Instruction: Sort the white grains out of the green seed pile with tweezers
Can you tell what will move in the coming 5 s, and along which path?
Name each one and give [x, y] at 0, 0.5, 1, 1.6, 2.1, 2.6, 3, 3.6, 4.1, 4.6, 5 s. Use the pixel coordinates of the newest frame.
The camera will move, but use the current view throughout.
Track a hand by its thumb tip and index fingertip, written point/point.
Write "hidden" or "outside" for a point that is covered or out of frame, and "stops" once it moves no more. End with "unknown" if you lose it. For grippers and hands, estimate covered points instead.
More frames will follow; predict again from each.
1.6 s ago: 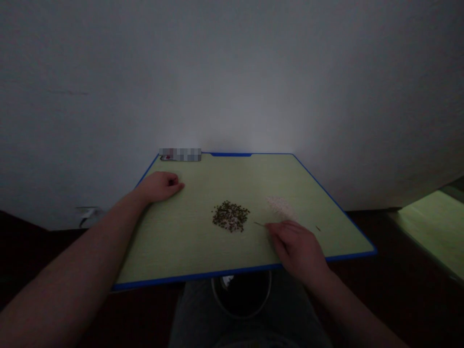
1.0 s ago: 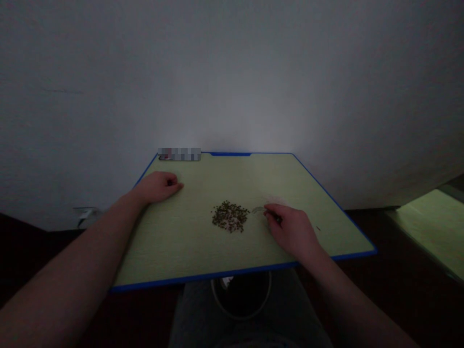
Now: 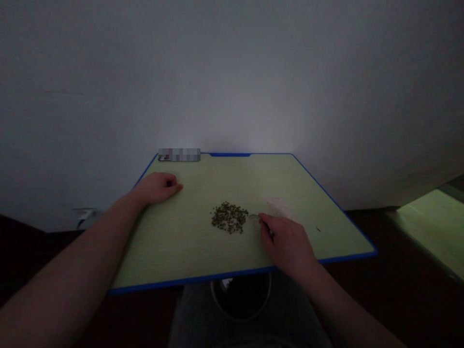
small translucent tweezers: [255, 217] [255, 213] [256, 216] [253, 213] [262, 211] [268, 209] [269, 207] [268, 204] [257, 204] [260, 197] [259, 202]
right hand: [264, 224]/[257, 216] [265, 219]/[258, 211] [265, 221]/[257, 214] [263, 220]/[255, 213] [270, 217]/[264, 210] [277, 213]/[271, 206] [277, 213]/[272, 205] [277, 211]/[271, 204] [266, 209]/[258, 206] [270, 201]/[262, 192] [269, 206]/[259, 196]

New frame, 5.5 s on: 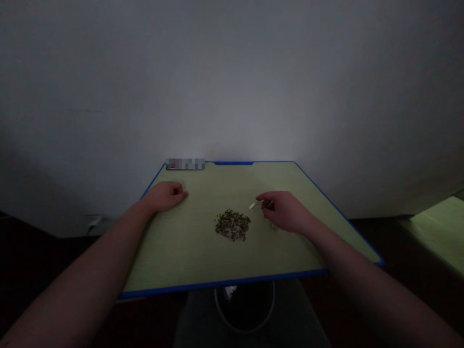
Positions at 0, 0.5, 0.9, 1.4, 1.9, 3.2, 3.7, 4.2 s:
small translucent tweezers: [255, 204] [254, 206] [256, 206] [255, 209] [251, 210] [258, 224] [257, 225] [264, 220]
right hand: [267, 209]/[255, 200] [266, 210]/[254, 204] [266, 210]/[254, 203] [266, 213]/[255, 205] [264, 212]/[252, 207] [272, 222]/[257, 219] [271, 225]/[255, 220] [278, 221]/[264, 215]

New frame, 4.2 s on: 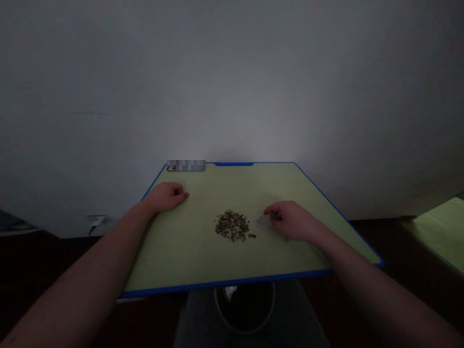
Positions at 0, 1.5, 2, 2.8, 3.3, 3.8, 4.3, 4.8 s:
small translucent tweezers: [263, 220] [258, 204] [232, 197] [244, 208] [249, 215] [252, 227] [253, 238] [250, 242]
small cluster of green seeds: [252, 236] [252, 236] [252, 236] [252, 236] [252, 236] [252, 236] [250, 246] [247, 253]
right hand: [277, 222]/[263, 216] [270, 206]/[259, 201] [241, 196]/[231, 193] [249, 202]/[240, 208] [253, 210]/[245, 217] [262, 225]/[248, 227] [266, 237]/[255, 241] [263, 243]/[252, 247]

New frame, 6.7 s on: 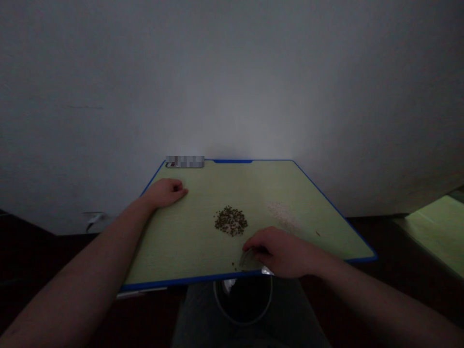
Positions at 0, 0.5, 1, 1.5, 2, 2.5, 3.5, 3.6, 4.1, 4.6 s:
small translucent tweezers: [246, 258] [232, 249] [240, 259] [244, 261] [225, 270] [252, 242] [249, 243] [247, 241] [246, 246] [243, 248]
right hand: [259, 257]/[243, 258] [245, 246]/[228, 245] [251, 255]/[235, 256] [255, 257]/[239, 257] [233, 297]/[221, 282] [263, 260]/[250, 250] [265, 256]/[250, 251] [263, 254]/[249, 251] [263, 257]/[249, 252] [255, 262]/[243, 257]

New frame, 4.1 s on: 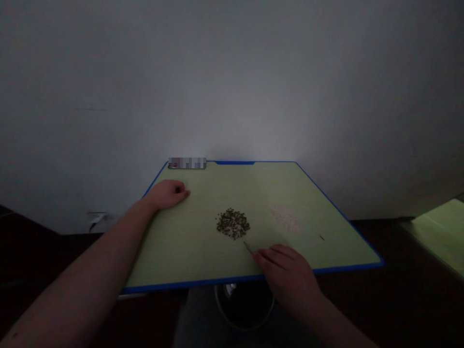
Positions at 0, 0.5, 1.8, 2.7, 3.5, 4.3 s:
small translucent tweezers: [249, 249] [246, 251] [246, 260] [256, 239] [266, 229] [258, 233]
right hand: [266, 261]/[252, 255] [259, 266]/[245, 261] [262, 273]/[248, 269] [273, 254]/[257, 247] [277, 240]/[265, 233] [271, 242]/[260, 237]

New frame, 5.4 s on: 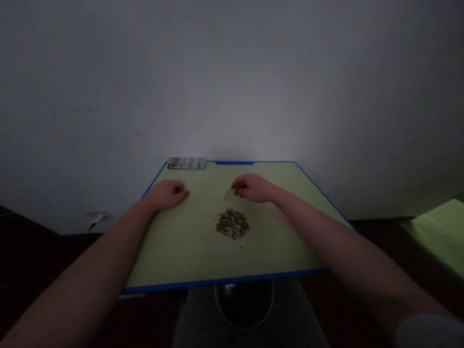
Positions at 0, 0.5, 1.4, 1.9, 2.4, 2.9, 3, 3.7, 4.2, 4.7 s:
small translucent tweezers: [230, 193] [222, 200] [237, 246] [265, 237] [244, 246] [259, 233] [261, 233] [261, 232] [254, 228] [256, 218]
right hand: [242, 193]/[231, 191] [235, 197]/[224, 194] [256, 266]/[240, 254] [287, 257]/[269, 243] [261, 267]/[246, 253] [277, 253]/[262, 239] [280, 253]/[264, 239] [278, 250]/[262, 237] [267, 246]/[254, 232] [266, 233]/[255, 220]

